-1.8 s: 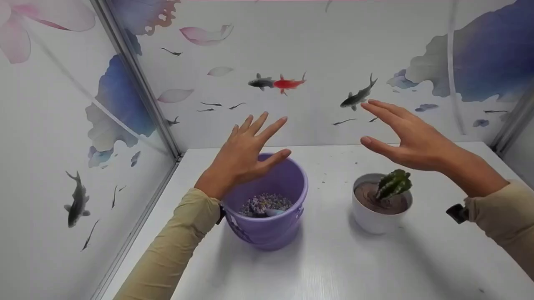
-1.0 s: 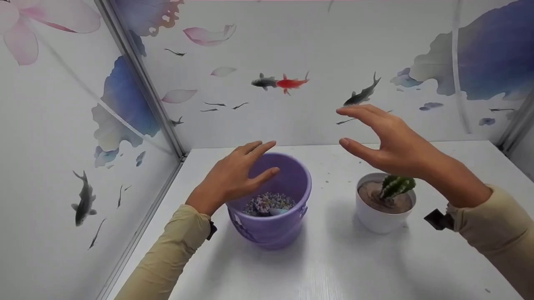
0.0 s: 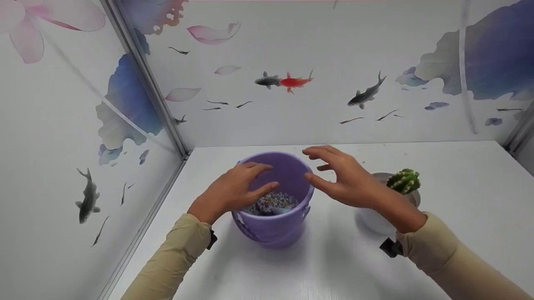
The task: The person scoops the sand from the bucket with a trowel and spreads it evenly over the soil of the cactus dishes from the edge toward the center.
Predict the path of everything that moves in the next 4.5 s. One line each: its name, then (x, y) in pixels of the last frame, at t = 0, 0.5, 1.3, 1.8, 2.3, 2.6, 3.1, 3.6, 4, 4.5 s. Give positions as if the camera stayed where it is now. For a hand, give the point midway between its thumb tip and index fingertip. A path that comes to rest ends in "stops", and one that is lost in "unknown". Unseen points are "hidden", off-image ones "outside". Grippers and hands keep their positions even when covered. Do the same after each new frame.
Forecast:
light blue trowel: (279, 211) (279, 211) (285, 210) (275, 204) (266, 199) (266, 200) (266, 201) (266, 201) (265, 200) (270, 196)
left hand: (277, 178) (280, 190) (288, 212) (287, 207) (260, 194) (259, 196) (255, 199) (258, 194) stops

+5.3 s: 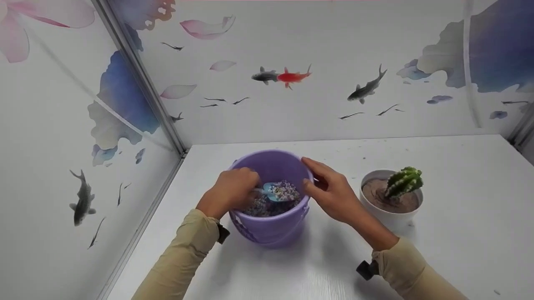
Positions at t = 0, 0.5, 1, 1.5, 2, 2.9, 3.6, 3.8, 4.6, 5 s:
light blue trowel: (274, 192) (272, 185) (273, 178) (274, 175) (279, 171) (301, 169) (325, 171) (333, 171) (344, 177) (347, 180)
left hand: (263, 195) (262, 190) (262, 185) (263, 183) (267, 179) (287, 176) (311, 176) (316, 176) (329, 180) (332, 183)
right hand: (307, 171) (306, 172) (307, 172) (312, 172) (327, 185) (379, 212) (413, 195) (406, 196) (399, 196) (398, 196)

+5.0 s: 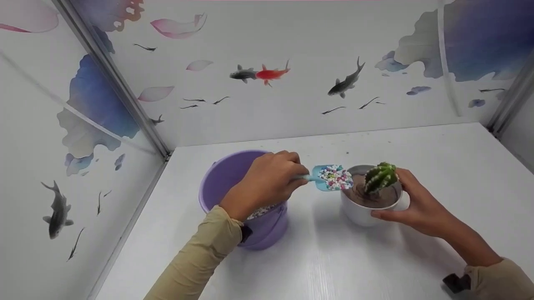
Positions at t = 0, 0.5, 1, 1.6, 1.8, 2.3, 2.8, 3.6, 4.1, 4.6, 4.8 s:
light blue trowel: (325, 178) (325, 182) (327, 182) (328, 182) (327, 183) (329, 186) (330, 186) (333, 188) (326, 190) stops
left hand: (310, 181) (311, 185) (312, 184) (314, 182) (313, 183) (314, 186) (316, 188) (322, 188) (315, 191) stops

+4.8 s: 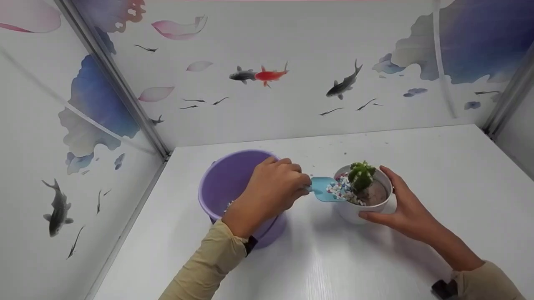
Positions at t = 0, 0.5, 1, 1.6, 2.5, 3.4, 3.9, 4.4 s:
light blue trowel: (323, 188) (329, 189) (332, 189) (319, 182) (292, 174) (261, 174) (255, 180) (253, 186)
left hand: (310, 190) (318, 192) (319, 188) (305, 184) (277, 180) (245, 184) (242, 189) (243, 194)
right hand: (372, 190) (371, 190) (371, 191) (371, 191) (376, 182) (331, 198) (302, 192) (287, 186)

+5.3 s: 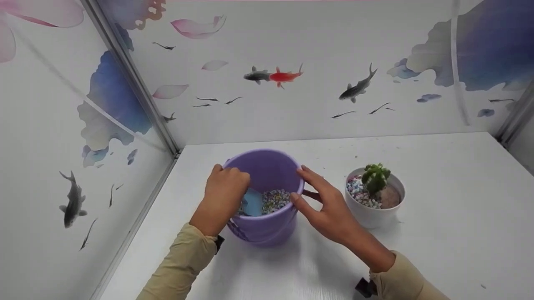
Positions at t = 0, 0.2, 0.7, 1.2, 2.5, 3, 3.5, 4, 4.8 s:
light blue trowel: (251, 202) (249, 203) (256, 202) (260, 200) (271, 197) (271, 194) (270, 190) (266, 187) (267, 181)
left hand: (244, 194) (240, 192) (250, 198) (250, 196) (262, 201) (262, 199) (258, 197) (255, 194) (253, 191)

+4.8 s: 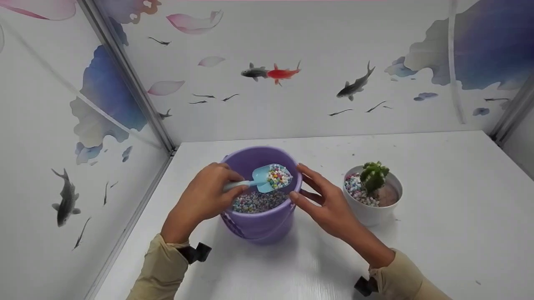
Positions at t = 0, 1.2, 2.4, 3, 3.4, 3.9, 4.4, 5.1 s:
light blue trowel: (264, 179) (273, 177) (311, 181) (320, 181) (326, 183) (333, 185) (336, 190) (339, 192)
left hand: (251, 189) (258, 188) (294, 188) (303, 187) (309, 188) (318, 188) (323, 191) (326, 193)
right hand: (298, 182) (324, 205) (398, 190) (388, 183) (384, 185) stops

